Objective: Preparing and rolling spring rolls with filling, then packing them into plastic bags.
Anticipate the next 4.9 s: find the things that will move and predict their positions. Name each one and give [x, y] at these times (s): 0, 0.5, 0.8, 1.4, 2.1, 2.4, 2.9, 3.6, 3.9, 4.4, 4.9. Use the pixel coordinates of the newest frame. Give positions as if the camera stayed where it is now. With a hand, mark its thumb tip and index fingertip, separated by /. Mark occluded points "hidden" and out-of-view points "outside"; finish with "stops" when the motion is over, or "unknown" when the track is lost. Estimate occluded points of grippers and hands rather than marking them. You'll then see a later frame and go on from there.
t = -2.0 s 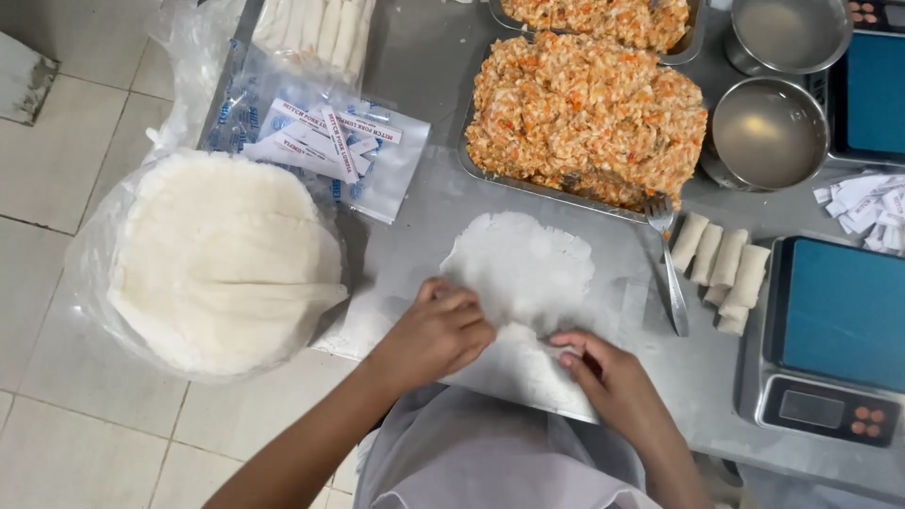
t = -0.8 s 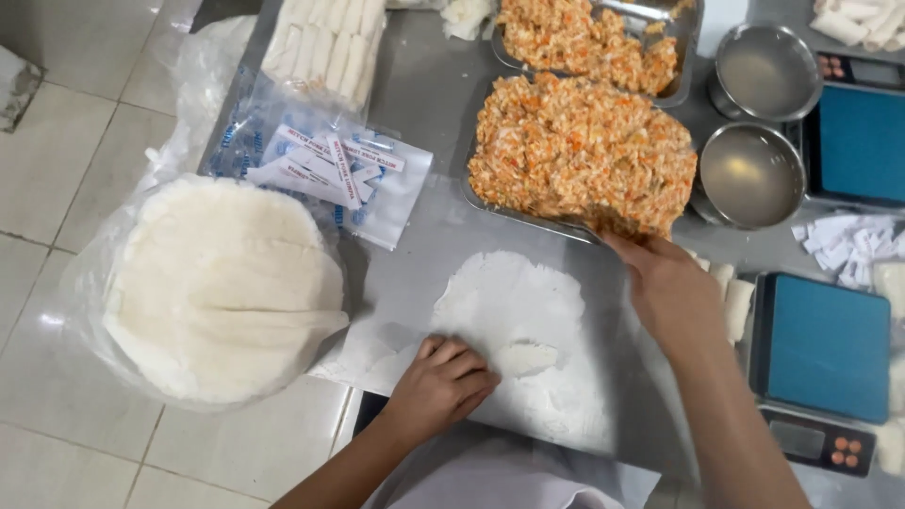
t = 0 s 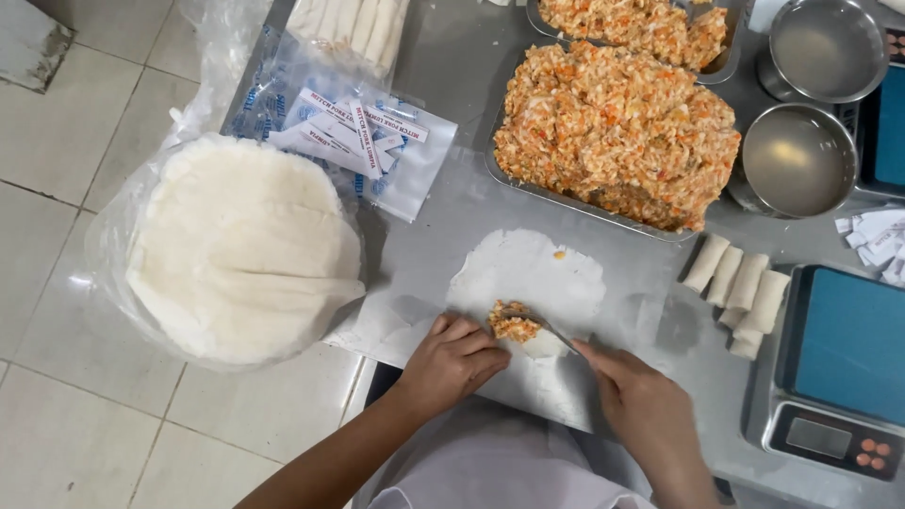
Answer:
metal fork: [552, 329] [555, 336] [546, 320] [698, 224] [602, 315] [579, 302] [721, 249] [696, 292] stops
spring roll wrapper with ragged edges: [526, 290] [526, 290] [526, 290] [526, 290] [526, 290] [526, 290] [526, 290] [528, 288] [515, 305] [545, 301] [543, 295]
left hand: [509, 354]/[504, 362] [501, 361]/[498, 358] [499, 360]/[494, 360] [503, 378]/[495, 372] [522, 255]/[548, 248] [521, 248]/[552, 250] [493, 375]/[490, 369] [519, 324]/[516, 312] [472, 312]/[471, 305] [513, 338]/[528, 336] [524, 316]/[551, 275]
right hand: [598, 373]/[574, 341] [605, 373]/[575, 347] [596, 370]/[567, 331] [746, 274]/[725, 247] [660, 357]/[637, 334] [618, 341]/[599, 316] [769, 316]/[752, 276] [526, 331]/[523, 313] [535, 329]/[532, 317] [518, 329]/[521, 271] [536, 327]/[556, 290]

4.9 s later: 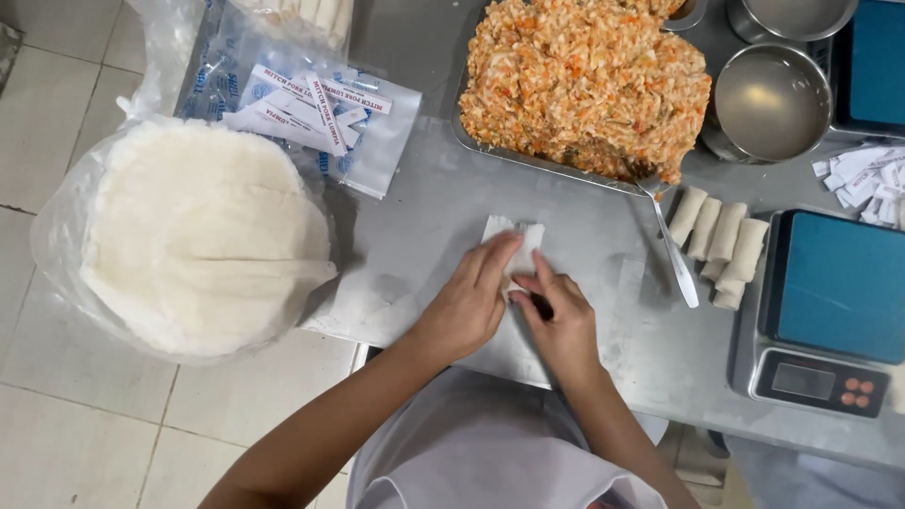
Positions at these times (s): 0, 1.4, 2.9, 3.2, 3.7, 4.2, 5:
metal fork: [670, 243] [670, 243] [670, 243] [670, 243] [658, 216] [671, 211] [604, 189]
spring roll wrapper with ragged edges: [516, 259] [509, 317] [520, 352] [740, 210] [705, 210] stops
round spring roll wrapper: hidden hidden hidden [269, 237] [519, 280] [486, 274] [487, 248]
left hand: [500, 283]/[523, 237] [510, 346]/[503, 330] [348, 285]/[342, 240] [290, 240]/[284, 241] [476, 312]/[484, 280] [470, 334]/[488, 304] [472, 333]/[471, 307]
right hand: [513, 293]/[529, 253] [507, 366]/[509, 334] [533, 366]/[528, 341] [719, 222]/[752, 208] [641, 260]/[666, 222] [713, 268]/[691, 226] [661, 220]/[628, 193]

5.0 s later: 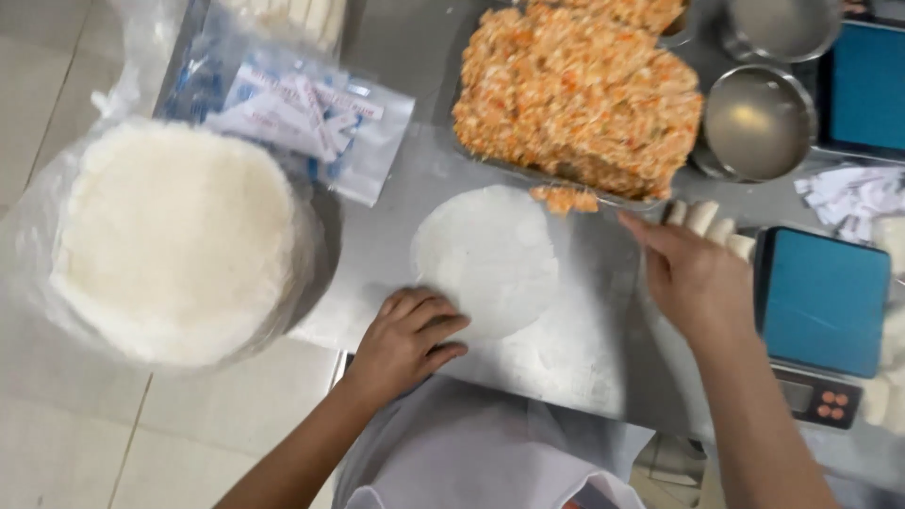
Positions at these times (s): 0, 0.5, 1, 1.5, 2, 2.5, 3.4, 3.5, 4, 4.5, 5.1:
metal fork: [605, 209] [528, 332] [651, 239] [654, 251] stops
round spring roll wrapper: [485, 262] [485, 262] [482, 280] [480, 265] [474, 269] [470, 267] [491, 259] [491, 258] [505, 300] [506, 307] [511, 297]
left hand: [466, 347]/[466, 321] [437, 322]/[456, 327] [469, 343]/[478, 334] [479, 317]/[475, 304] [417, 296]/[432, 283] [424, 292]/[436, 287] [488, 315]/[498, 299] [474, 311]/[497, 296] [488, 348]/[512, 337] [502, 350]/[495, 334] [496, 322]/[489, 310]
right hand: [659, 241]/[627, 213] [583, 363]/[549, 340] [682, 277]/[658, 240] [487, 319]/[480, 308] [454, 300]/[442, 292] [459, 297]/[476, 234] [644, 237]/[661, 206] [817, 125]/[839, 98] [603, 299]/[606, 214] [508, 347]/[522, 276] [505, 328]/[504, 308]

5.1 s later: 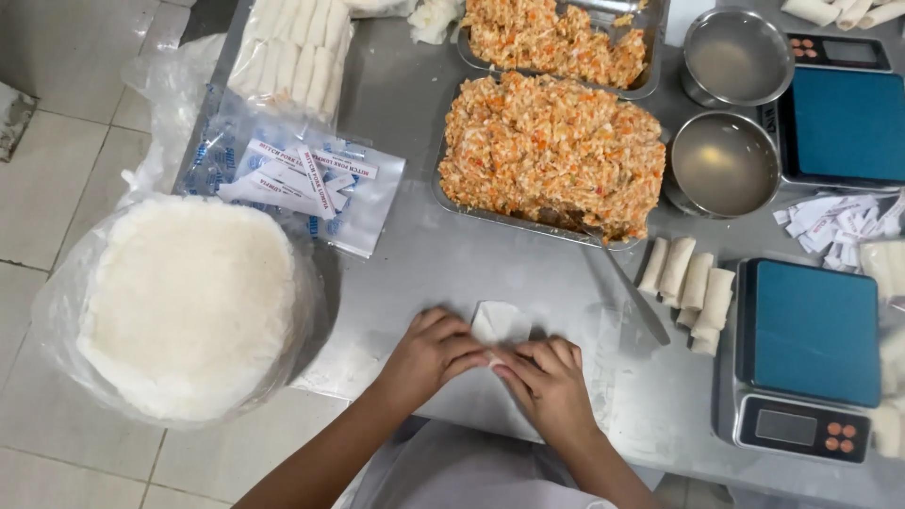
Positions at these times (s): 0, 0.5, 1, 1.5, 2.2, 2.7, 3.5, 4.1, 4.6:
round spring roll wrapper: [499, 336] [502, 329] [504, 310] [618, 348] [662, 304] [693, 272] stops
small stack of round wrappers: hidden hidden hidden hidden [176, 286] [487, 403] [480, 336] stops
left hand: [487, 361]/[481, 350] [491, 317]/[483, 313] [500, 320]/[503, 289] [556, 375]/[573, 335] [281, 322]/[251, 305] [392, 368]/[396, 365] [497, 359]/[491, 367] [507, 358]/[510, 355] [510, 355]/[523, 333]
right hand: [498, 367]/[494, 347] [525, 338]/[525, 327] [522, 328]/[513, 300] [615, 361]/[617, 345] [735, 282]/[737, 285] [563, 439]/[569, 374] [532, 394]/[528, 353] [521, 360]/[541, 335] [529, 341]/[544, 330]

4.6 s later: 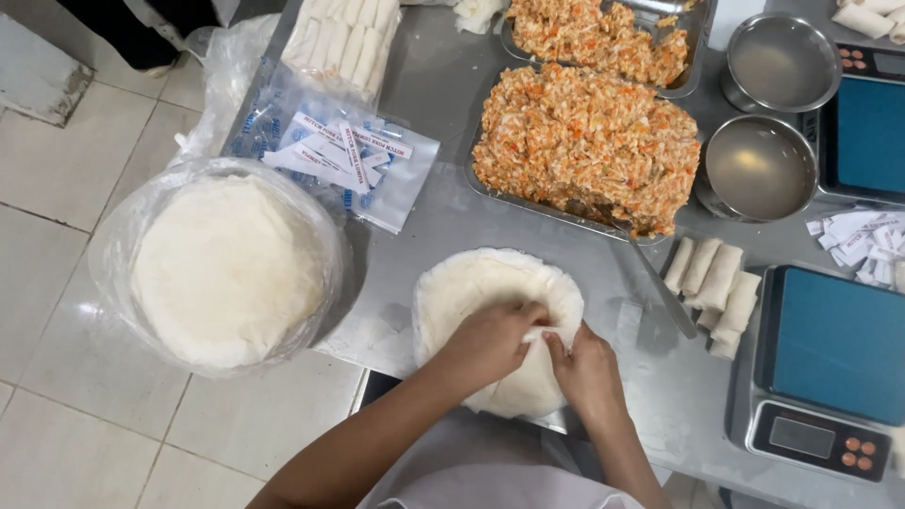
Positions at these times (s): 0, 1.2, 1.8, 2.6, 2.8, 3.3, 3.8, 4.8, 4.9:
small stack of round wrappers: [498, 328] [502, 337] [557, 343] [524, 346] [523, 350] [500, 358] [413, 333] [226, 277] [226, 277]
thin translucent spring roll wrapper: hidden hidden hidden hidden [585, 373] [566, 374] [518, 339] [558, 322] [543, 316]
left hand: [528, 345]/[543, 324] [136, 250]/[84, 236] [563, 382]/[573, 384] [561, 380]/[559, 385] [510, 347]/[502, 358] [515, 350]/[521, 311] [371, 297]/[377, 295] [523, 352]/[540, 360] [499, 373]/[505, 372]
right hand: [548, 334]/[563, 326] [559, 316]/[559, 319] [622, 400]/[593, 336] [562, 375]/[582, 325] [607, 377]/[611, 351] [554, 335]/[558, 312] [569, 320]/[561, 320] [652, 436]/[630, 368] [661, 336]/[677, 316]

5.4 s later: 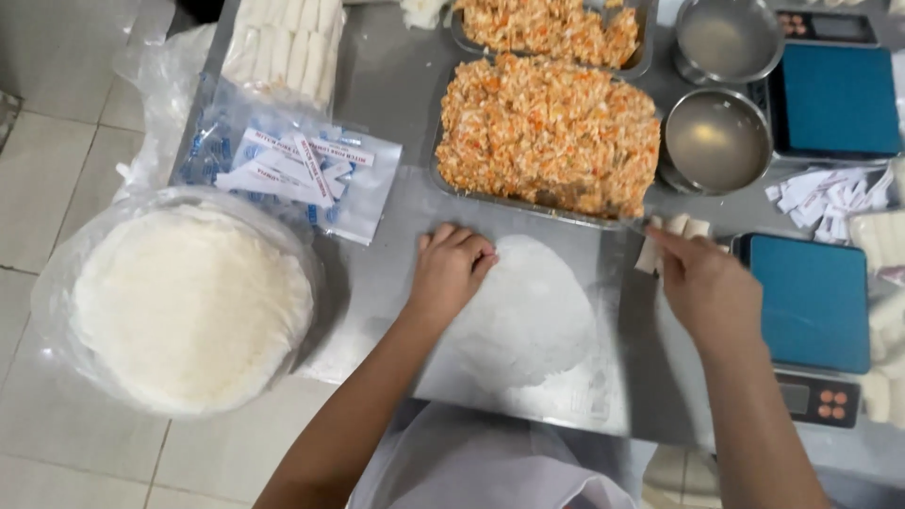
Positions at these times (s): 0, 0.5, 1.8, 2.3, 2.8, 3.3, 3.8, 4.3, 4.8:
metal fork: [636, 226] [625, 218] [570, 226] [604, 218] [570, 341] [559, 259] [551, 286] [572, 366] [602, 286]
thin translucent spring roll wrapper: [515, 311] [500, 304] stops
left hand: [495, 260]/[485, 261] [451, 299]/[452, 284] [484, 363]/[476, 364] [483, 363]/[478, 361] [484, 368]/[478, 366] [492, 252]/[501, 246] [489, 249]/[505, 236] [484, 394]/[487, 366] [485, 373]/[486, 367]
right hand: [674, 252]/[655, 229] [684, 251]/[660, 229] [600, 273]/[585, 245] [668, 252]/[639, 225] [625, 377]/[594, 345] [597, 285]/[583, 270] [597, 322]/[578, 297] [619, 415]/[590, 374] [669, 344]/[617, 301]

